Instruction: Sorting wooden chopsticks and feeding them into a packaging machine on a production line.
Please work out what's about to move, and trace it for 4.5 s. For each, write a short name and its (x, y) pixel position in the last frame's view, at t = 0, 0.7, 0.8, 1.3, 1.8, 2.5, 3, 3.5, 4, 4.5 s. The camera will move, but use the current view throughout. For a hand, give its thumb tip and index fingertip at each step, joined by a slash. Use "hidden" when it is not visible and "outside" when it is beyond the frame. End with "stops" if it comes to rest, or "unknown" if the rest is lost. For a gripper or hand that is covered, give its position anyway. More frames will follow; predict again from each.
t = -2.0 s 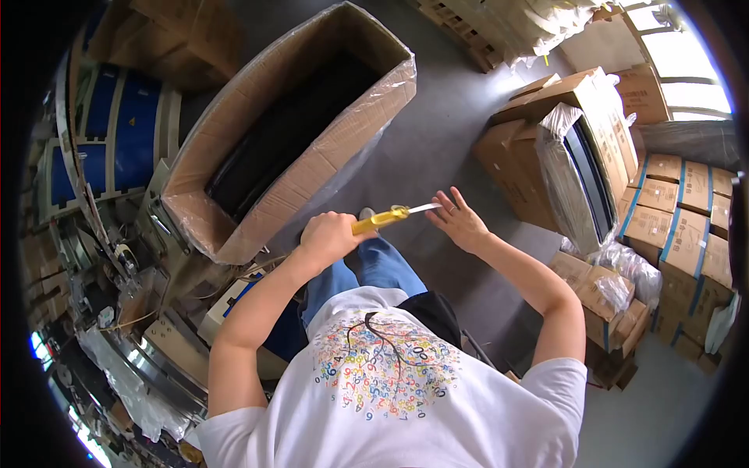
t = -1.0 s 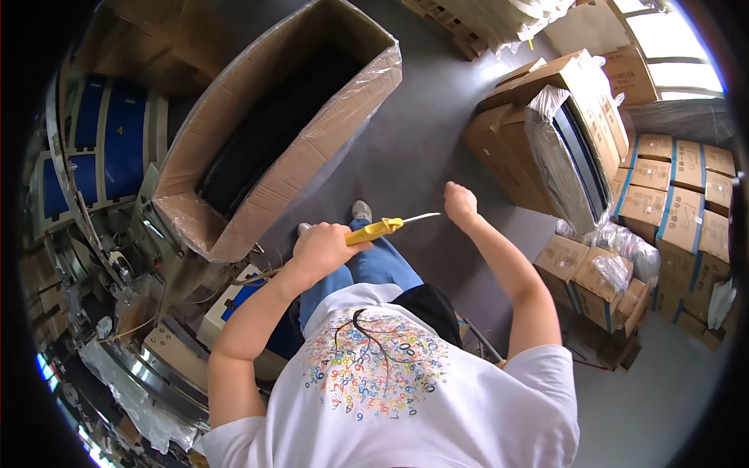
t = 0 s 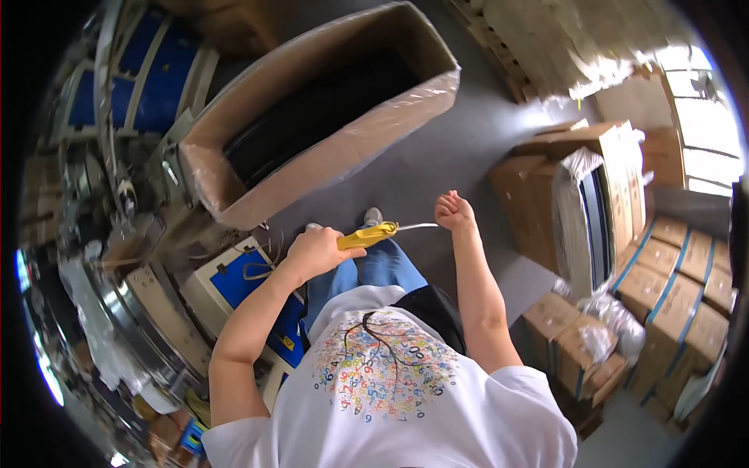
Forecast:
yellow air blow gun: (369, 236) (269, 289) (257, 301) (254, 340) (254, 312) (214, 348) (277, 403) (288, 376) (281, 360) (93, 229)
left hand: (361, 253)/(339, 251) (263, 314)/(260, 311) (251, 323)/(247, 317) (249, 360)/(242, 346) (250, 334)/(242, 324) (216, 337)/(206, 359) (357, 370)/(349, 364) (357, 353)/(357, 361) (348, 359)/(348, 361) (143, 334)/(146, 344)
right hand: (450, 190)/(453, 196) (335, 204)/(340, 206) (315, 215)/(323, 215) (202, 119)/(198, 125) (186, 151)/(186, 159) (222, 356)/(189, 362) (282, 410)/(291, 399) (291, 383)/(286, 360) (279, 370)/(273, 342) (94, 238)/(104, 233)

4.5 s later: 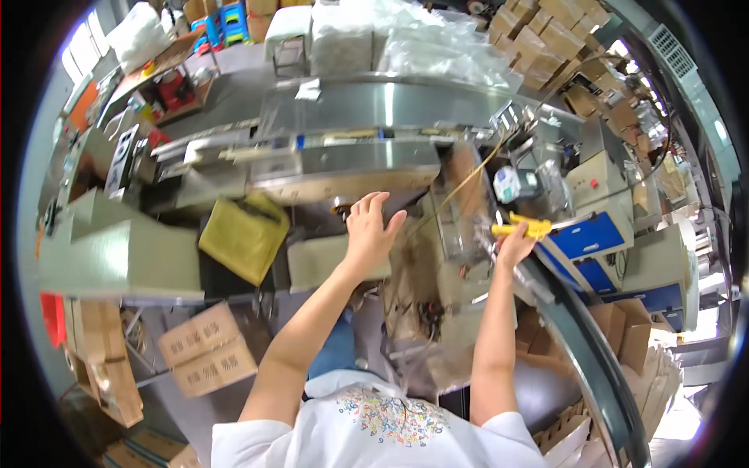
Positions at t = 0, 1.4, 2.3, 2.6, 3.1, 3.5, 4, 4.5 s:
yellow air blow gun: (527, 228) (499, 212) stops
stack of black plastic cutlery: hidden hidden (438, 419) (438, 419) (438, 419) (445, 432) outside (627, 456)
left hand: (402, 219)/(385, 197) (375, 148)/(357, 130) (414, 421)/(433, 413) (421, 413)/(433, 410) (422, 414)/(436, 411) (436, 420)/(444, 412) outside (637, 448)/(641, 444)
right hand: (521, 220)/(511, 230) (460, 394)/(468, 388) (449, 408)/(458, 427) (449, 406)/(457, 423) (451, 409)/(459, 417) (463, 431)/(467, 432) outside (639, 448)/(637, 448)

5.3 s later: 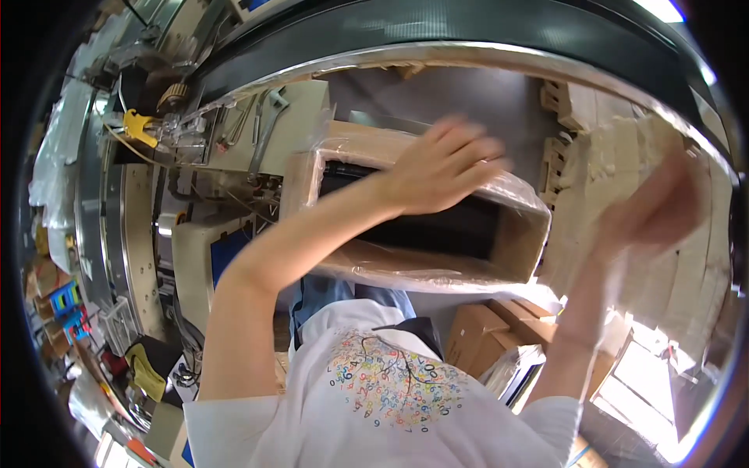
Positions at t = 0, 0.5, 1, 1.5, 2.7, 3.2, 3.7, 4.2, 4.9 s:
stack of black plastic cutlery: hidden (382, 219) (382, 219) (394, 213) (518, 246) hidden (720, 130) (716, 136) hidden
left hand: (480, 177)/(498, 155) (371, 227)/(375, 207) (371, 226)/(376, 206) (375, 215)/(374, 195) (519, 230)/(521, 216) unknown
right hand: (599, 116)/(609, 106) (382, 190)/(419, 183) (383, 189)/(414, 186) (412, 194)/(424, 189) (530, 234)/(547, 210) unknown

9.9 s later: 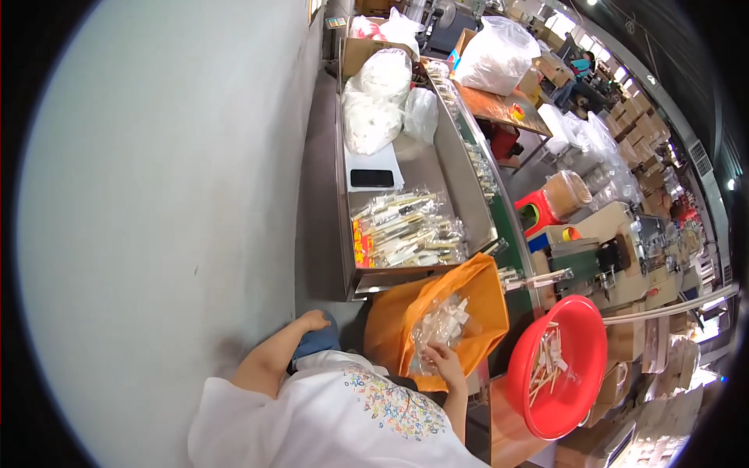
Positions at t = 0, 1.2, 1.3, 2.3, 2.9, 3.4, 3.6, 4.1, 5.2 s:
cardboard box with red rolls and plastic sheets: (374, 41) (374, 41) (382, 42) (377, 56) (376, 64) (380, 48) (377, 42) stops
left hand: (331, 323)/(324, 321) (343, 45)/(338, 41) (352, 37)/(347, 32) (379, 34)/(380, 35) (371, 36)/(384, 38) (389, 40)/(395, 45) (397, 40)/(399, 45) (441, 40)/(441, 46) (529, 71)/(528, 74)
right hand: (428, 348)/(428, 343) (420, 191)/(427, 199) (408, 163)/(418, 172) (382, 59)/(398, 65) (385, 68)/(393, 74) (386, 23)/(393, 26) (402, 16)/(414, 18) (456, 40)/(463, 45) (543, 77)/(547, 83)

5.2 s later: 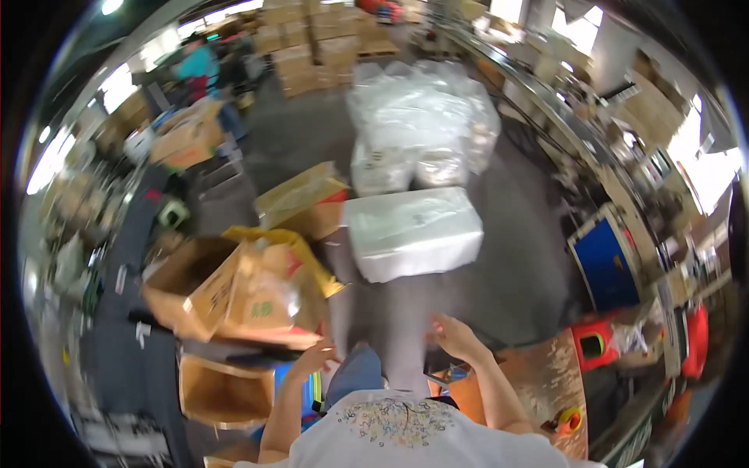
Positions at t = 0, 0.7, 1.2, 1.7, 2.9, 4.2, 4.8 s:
bunch of wrapped chopsticks: (635, 446) (635, 446) (635, 446) (635, 446) (624, 453) (639, 330) (633, 323)
left hand: (337, 351)/(339, 348) (554, 232)/(551, 234) (627, 271)/(623, 274) (650, 383)/(646, 386) (630, 452)/(622, 450) (642, 328)/(641, 327) (639, 342)/(636, 344)
right hand: (427, 336)/(436, 319) (560, 305)/(562, 314) (603, 374)/(595, 380) (593, 424)/(590, 423) (616, 458)/(609, 457) (635, 326)/(627, 330) (663, 341)/(661, 341)

